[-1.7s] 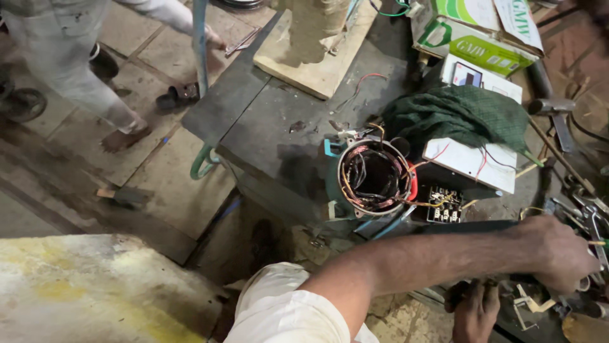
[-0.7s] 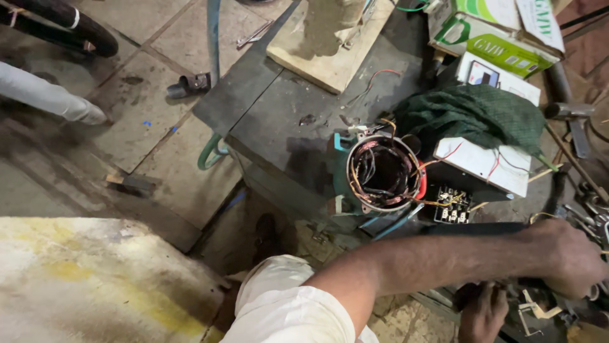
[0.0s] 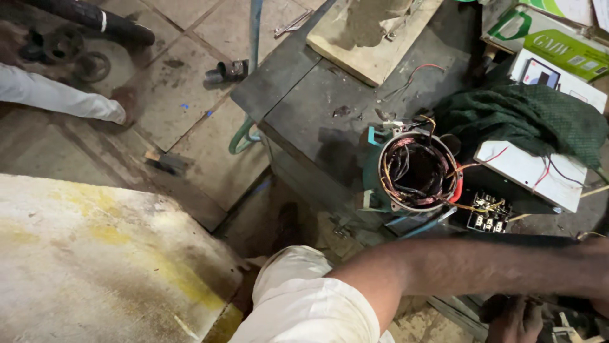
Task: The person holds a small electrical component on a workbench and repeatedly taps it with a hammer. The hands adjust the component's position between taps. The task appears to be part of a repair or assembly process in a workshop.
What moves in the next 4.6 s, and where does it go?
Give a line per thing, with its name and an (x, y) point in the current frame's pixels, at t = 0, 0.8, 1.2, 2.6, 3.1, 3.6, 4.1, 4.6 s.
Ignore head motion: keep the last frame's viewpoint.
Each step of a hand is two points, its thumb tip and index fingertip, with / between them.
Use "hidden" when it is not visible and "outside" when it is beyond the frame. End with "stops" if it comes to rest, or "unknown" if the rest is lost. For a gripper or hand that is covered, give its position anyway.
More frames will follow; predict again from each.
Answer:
blue-black electrical starter box: (538, 267) (544, 266) (536, 266) (532, 267) (534, 268) (530, 269) (560, 299) (566, 299)
metal pliers: hidden hidden hidden hidden (525, 301) (525, 305) (507, 304) (513, 305)
left hand: (607, 312)/(608, 307) outside (607, 318)/(601, 307) (606, 317)/(598, 310) outside/(600, 306) (605, 318)/(605, 311) outside outside
right hand: (526, 293)/(517, 283) (522, 285)/(515, 276) (522, 288)/(516, 277) (517, 293)/(518, 280) (522, 297)/(519, 283) (520, 294)/(515, 284) (495, 302)/(482, 300) (507, 307)/(511, 296)

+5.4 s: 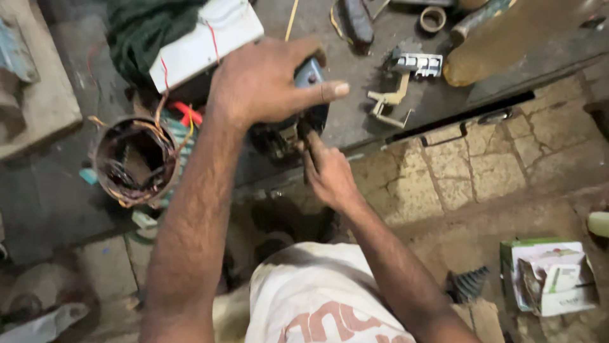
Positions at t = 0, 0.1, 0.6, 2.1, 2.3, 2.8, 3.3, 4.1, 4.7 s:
blue-black electrical starter box: (290, 112) (287, 110) (287, 113) (274, 109) stops
metal pliers: (307, 135) (305, 132) (314, 156) (307, 140) (310, 139) (307, 142) (310, 142) (305, 142) (304, 142)
left hand: (343, 90)/(311, 62) (342, 90)/(312, 60) (333, 93)/(301, 64) (326, 90)/(307, 52) (326, 89)/(306, 52) (323, 88)/(301, 58) (322, 87)/(300, 56) (320, 85)/(305, 48) (319, 84)/(304, 49)
right hand: (305, 147)/(302, 125) (302, 148)/(299, 126) (314, 178)/(306, 161) (296, 156)/(298, 141) (295, 159)/(300, 149) (292, 163)/(301, 166) (293, 165)/(301, 153) (286, 166)/(299, 167) (287, 167)/(299, 171)

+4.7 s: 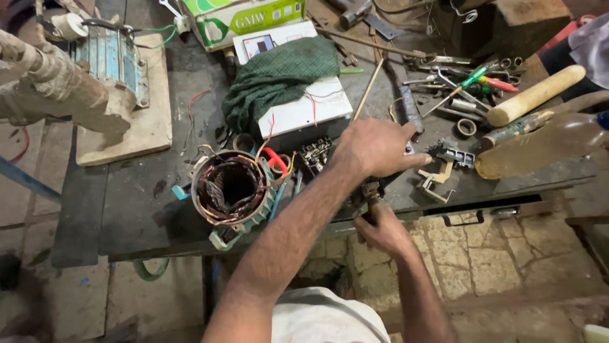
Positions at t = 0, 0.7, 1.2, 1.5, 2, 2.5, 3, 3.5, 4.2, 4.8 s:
right hand: (355, 222)/(362, 228) (357, 221)/(360, 210) (355, 220)/(361, 227) (353, 220)/(361, 228) (352, 220)/(360, 227) (352, 219)/(358, 221) (354, 220)/(360, 196) (354, 219)/(361, 199) (352, 219)/(358, 202) (353, 218)/(359, 194)

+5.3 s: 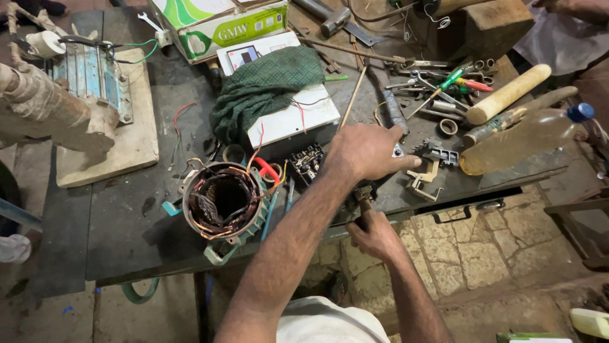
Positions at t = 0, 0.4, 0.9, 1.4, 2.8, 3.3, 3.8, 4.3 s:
left hand: (415, 164)/(393, 137) (415, 164)/(392, 136) (415, 164)/(393, 136) (416, 164)/(398, 133) (427, 146)/(393, 133) (423, 156)/(394, 137) stops
right hand: (349, 224)/(356, 194) (350, 223)/(357, 203) (349, 223)/(354, 207) (350, 224)/(353, 200) (349, 222)/(357, 200) (348, 222)/(354, 203) (348, 220)/(355, 196) (347, 220)/(356, 212)

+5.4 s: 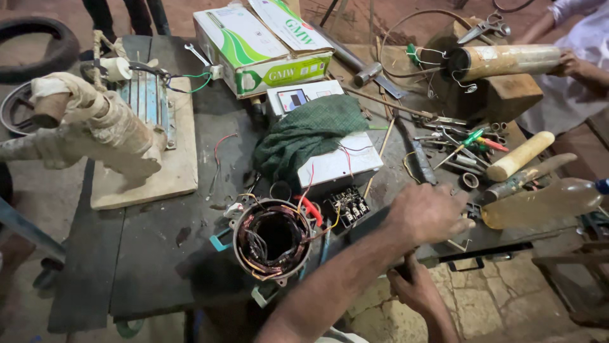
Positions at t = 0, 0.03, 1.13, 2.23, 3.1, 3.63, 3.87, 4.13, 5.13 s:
blue-black electrical starter box: (404, 233) (403, 233) (435, 229) (431, 232) (423, 232) stops
left hand: (469, 225)/(455, 203) (469, 226)/(455, 203) (482, 202)/(453, 182) (486, 210)/(461, 186) (478, 227)/(452, 198) stops
right hand: (391, 270)/(399, 248) (390, 270)/(398, 250) (396, 274)/(397, 247) (389, 265)/(393, 242) (393, 272)/(393, 263) (393, 272)/(392, 257) (394, 272)/(395, 254) (396, 273)/(395, 248) (390, 270)/(393, 255)

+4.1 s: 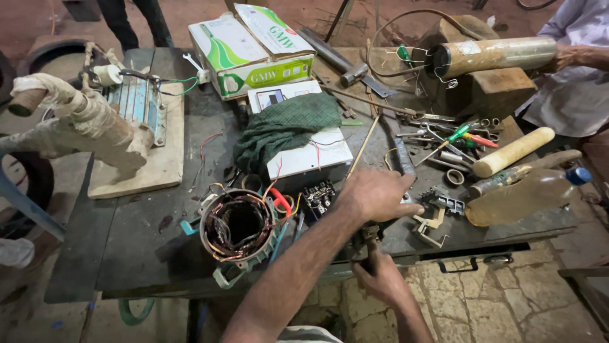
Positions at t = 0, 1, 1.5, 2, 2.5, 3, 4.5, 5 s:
right hand: (354, 263)/(359, 239) (349, 260)/(356, 247) (352, 262)/(356, 248) (352, 262)/(357, 249) (353, 264)/(358, 246) (353, 263)/(362, 241) (350, 264)/(357, 251) (349, 261)/(354, 256)

